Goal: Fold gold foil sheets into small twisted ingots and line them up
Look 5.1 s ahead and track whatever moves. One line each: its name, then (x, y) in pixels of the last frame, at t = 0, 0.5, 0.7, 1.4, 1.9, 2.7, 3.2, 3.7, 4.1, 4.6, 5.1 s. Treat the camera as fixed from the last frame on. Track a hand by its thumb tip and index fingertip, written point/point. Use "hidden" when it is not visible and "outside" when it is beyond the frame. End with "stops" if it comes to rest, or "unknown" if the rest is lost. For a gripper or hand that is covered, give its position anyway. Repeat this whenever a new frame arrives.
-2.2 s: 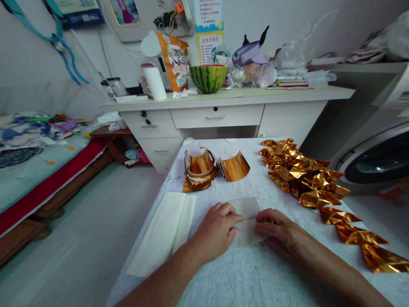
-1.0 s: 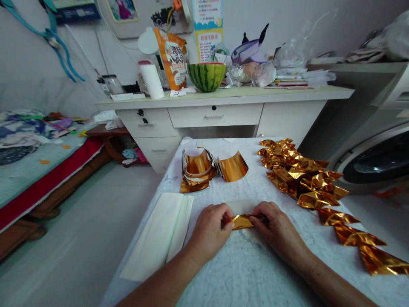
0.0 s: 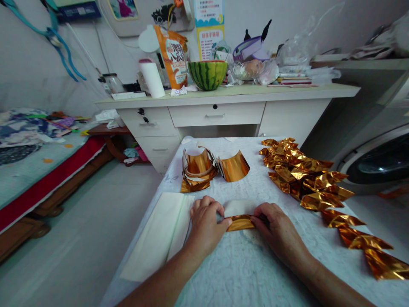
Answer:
gold foil sheet with pale grey backing: (241, 216) (244, 212) (246, 210) (249, 211) (248, 211) (250, 212) (248, 213) (248, 215) (249, 216) (251, 213) (248, 212)
left hand: (228, 221)/(224, 217) (230, 218)/(227, 207) (231, 218)/(229, 209) (234, 217)/(233, 218) (236, 216)/(235, 218) (243, 226)/(239, 217) (240, 223)/(242, 213) (242, 224)/(243, 215) (243, 225)/(244, 216) (243, 220)/(243, 217) (239, 218)/(239, 217)
right hand: (253, 217)/(254, 221) (256, 213)/(260, 206) (257, 213)/(260, 194) (262, 212)/(258, 208) (265, 212)/(263, 213) (263, 215)/(263, 215) (265, 219)/(265, 218) (265, 220)/(267, 225) (266, 219)/(268, 227) (267, 208)/(266, 216) (260, 209)/(263, 214)

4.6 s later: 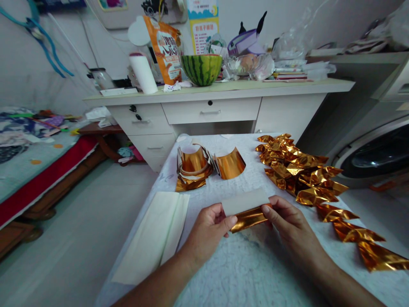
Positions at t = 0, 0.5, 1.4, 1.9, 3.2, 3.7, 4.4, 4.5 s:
gold foil sheet with pale grey backing: (247, 211) (244, 209) (240, 211) (241, 211) (237, 212) stops
left hand: (239, 218)/(239, 214) (235, 216)/(235, 215) (224, 214)/(224, 198) (225, 215)/(229, 218) (227, 220)/(226, 216) (224, 218)/(223, 216) (220, 219)/(225, 215) (220, 219)/(225, 217)
right hand: (263, 205)/(262, 213) (256, 206)/(258, 211) (252, 211)/(258, 218) (253, 210)/(254, 203) (244, 216)/(244, 215) (244, 221)/(244, 216) (243, 220)/(238, 218) (243, 222)/(238, 221)

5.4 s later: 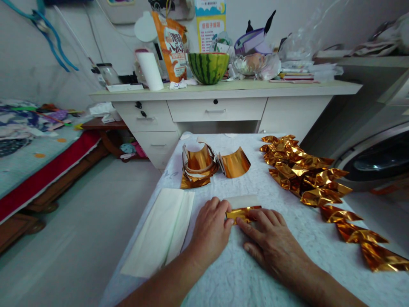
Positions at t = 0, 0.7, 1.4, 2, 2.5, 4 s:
left hand: (227, 220)/(231, 217) (226, 223)/(230, 218) (226, 221)/(230, 217) (223, 218)/(230, 216) (229, 221)/(228, 208) (234, 205)/(232, 209)
right hand: (244, 241)/(235, 222) (250, 251)/(240, 224) (277, 242)/(266, 220) (252, 220)/(244, 220) (254, 220)/(243, 218) (250, 225)/(251, 229)

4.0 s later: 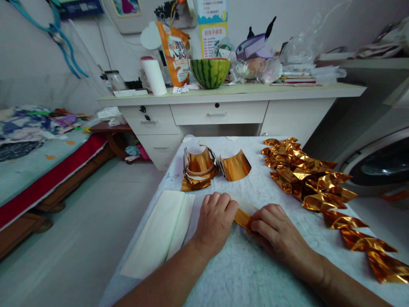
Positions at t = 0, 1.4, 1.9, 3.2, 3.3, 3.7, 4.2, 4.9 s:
left hand: (234, 208)/(233, 212) (242, 231)/(242, 235) (242, 228)/(241, 233) (238, 226)/(239, 233) (239, 226)/(239, 232) (237, 227)/(238, 228) (235, 228)/(237, 229) (232, 229)/(237, 229)
right hand: (250, 229)/(251, 233) (252, 229)/(254, 234) (252, 228)/(255, 232) (252, 225)/(254, 231) (252, 225)/(254, 231) (252, 225)/(254, 230) (251, 225)/(247, 231) (254, 226)/(252, 213)

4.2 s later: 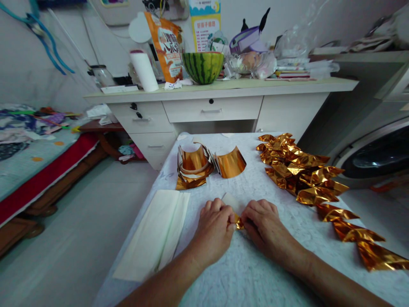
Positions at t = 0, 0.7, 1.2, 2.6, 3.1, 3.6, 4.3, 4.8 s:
gold foil sheet with pale grey backing: (237, 215) (237, 215) (238, 215) (240, 207) (247, 206) (247, 208) (247, 211) (248, 222)
left hand: (230, 225)/(233, 226) (228, 226)/(233, 225) (228, 226)/(233, 226) (229, 210)/(223, 204) (229, 216)/(231, 207) (232, 223)/(240, 208) (241, 225)/(243, 225) (247, 237)/(248, 239)
right hand: (246, 222)/(243, 227) (250, 222)/(248, 210) (257, 217)/(256, 212) (251, 215)/(252, 211) (256, 204)/(267, 195) (256, 202)/(262, 188) (256, 205)/(256, 192) (255, 212)/(255, 218)

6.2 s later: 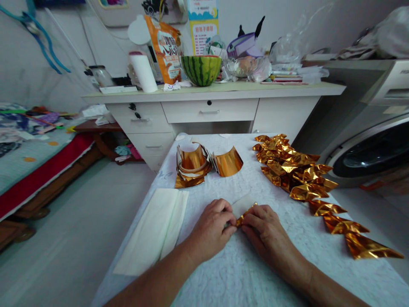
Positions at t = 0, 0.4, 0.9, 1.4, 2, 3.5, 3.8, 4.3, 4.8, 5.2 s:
left hand: (233, 228)/(235, 229) (232, 226)/(235, 228) (233, 225)/(235, 227) (233, 225)/(234, 227) (230, 225)/(233, 227) (227, 225)/(232, 222) (227, 225)/(232, 222) (227, 225)/(232, 222) (231, 226)/(231, 207) (237, 225)/(232, 211)
right hand: (243, 224)/(239, 229) (244, 223)/(243, 229) (245, 222)/(244, 230) (245, 219)/(246, 229) (246, 222)/(246, 228) (244, 221)/(239, 219) (250, 224)/(234, 213) (261, 228)/(243, 212) (259, 207)/(256, 197) (257, 211)/(253, 201)

